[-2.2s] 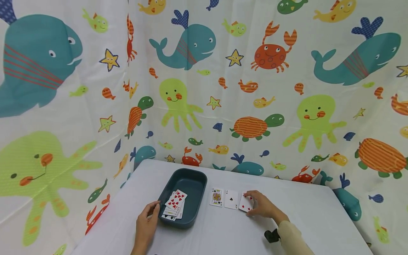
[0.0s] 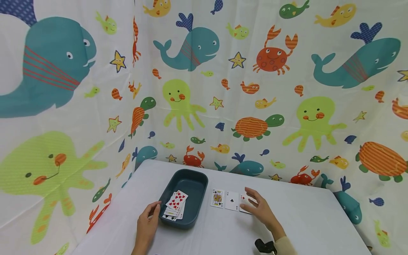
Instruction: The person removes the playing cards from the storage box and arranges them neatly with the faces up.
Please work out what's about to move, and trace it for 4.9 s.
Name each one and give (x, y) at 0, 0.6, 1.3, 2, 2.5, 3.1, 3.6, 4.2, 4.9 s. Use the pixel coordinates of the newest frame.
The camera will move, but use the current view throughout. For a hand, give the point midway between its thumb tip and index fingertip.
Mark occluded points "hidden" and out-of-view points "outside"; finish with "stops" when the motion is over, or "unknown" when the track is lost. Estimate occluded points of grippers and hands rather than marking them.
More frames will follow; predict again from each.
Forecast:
right hand: (239, 197) (229, 197) (206, 195) (184, 195) (172, 197) (169, 199) (168, 203) stops

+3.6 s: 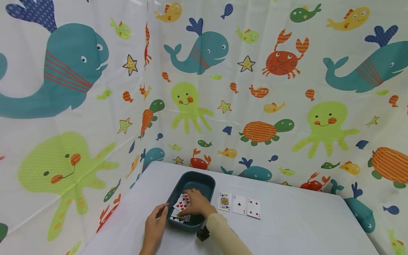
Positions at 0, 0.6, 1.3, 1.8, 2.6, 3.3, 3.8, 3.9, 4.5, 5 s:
ten of hearts playing card: (182, 203) (182, 205) (182, 201) (189, 194) (206, 189) (226, 195) (242, 197) (245, 198) (262, 207) (270, 212)
right hand: (177, 204) (177, 207) (177, 204) (184, 197) (200, 192) (221, 196) (237, 200) (240, 201) (258, 208) (266, 216)

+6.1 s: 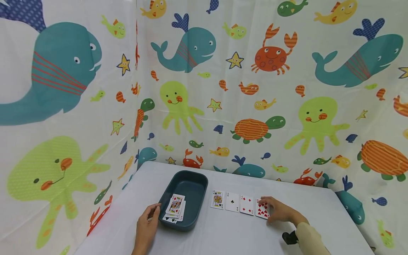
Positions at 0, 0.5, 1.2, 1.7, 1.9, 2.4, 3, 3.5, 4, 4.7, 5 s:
right hand: (259, 214) (258, 209) (259, 195) (243, 186) (233, 184) (215, 183) (196, 184) (176, 193) (169, 200) (168, 207) (169, 208)

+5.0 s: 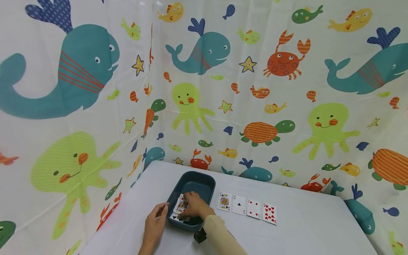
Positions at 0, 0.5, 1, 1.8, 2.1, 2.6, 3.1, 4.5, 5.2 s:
diamond face playing card: (182, 205) (181, 205) (183, 201) (208, 193) (226, 198) (233, 208) (229, 216) (225, 223) (227, 224)
right hand: (177, 207) (177, 209) (179, 205) (203, 196) (219, 201) (227, 211) (223, 219) (218, 227) (214, 209)

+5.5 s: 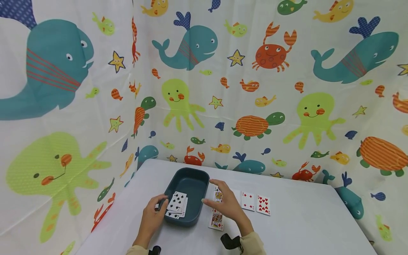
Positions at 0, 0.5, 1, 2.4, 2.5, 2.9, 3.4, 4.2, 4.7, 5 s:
right hand: (203, 191) (196, 187) (189, 190) (172, 202) (172, 203) (171, 206) (172, 207) (172, 209) (173, 205) (176, 202)

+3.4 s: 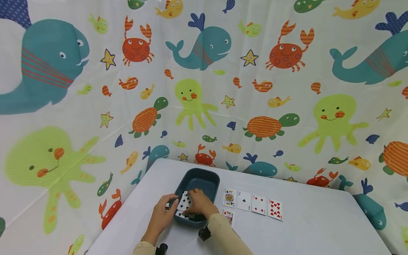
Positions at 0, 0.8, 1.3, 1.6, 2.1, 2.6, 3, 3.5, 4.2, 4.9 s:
eight of spades playing card: (185, 202) (184, 203) (186, 200) (189, 196) (192, 192) (205, 191) (215, 194) (226, 199) (236, 214) (243, 222)
right hand: (181, 204) (181, 207) (182, 203) (185, 200) (189, 195) (202, 195) (212, 197) (223, 202) (233, 217) (240, 226)

